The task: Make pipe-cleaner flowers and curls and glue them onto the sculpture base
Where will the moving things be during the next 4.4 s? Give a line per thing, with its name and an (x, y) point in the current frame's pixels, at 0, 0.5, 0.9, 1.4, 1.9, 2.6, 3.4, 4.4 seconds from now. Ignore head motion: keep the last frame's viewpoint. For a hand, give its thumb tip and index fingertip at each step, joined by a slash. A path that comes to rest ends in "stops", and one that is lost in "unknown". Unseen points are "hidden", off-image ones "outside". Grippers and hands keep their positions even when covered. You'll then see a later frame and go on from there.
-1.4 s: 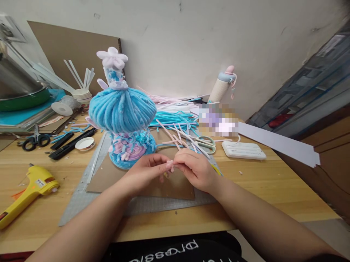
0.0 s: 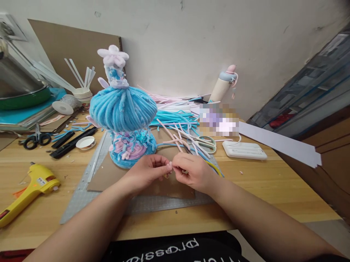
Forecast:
right hand: (176, 168)/(174, 174) (176, 167)/(174, 174) (176, 164)/(176, 171) (172, 163)/(177, 169) (175, 169)/(174, 170) (176, 165)/(171, 167) (174, 167)/(169, 170) (173, 163)/(174, 166)

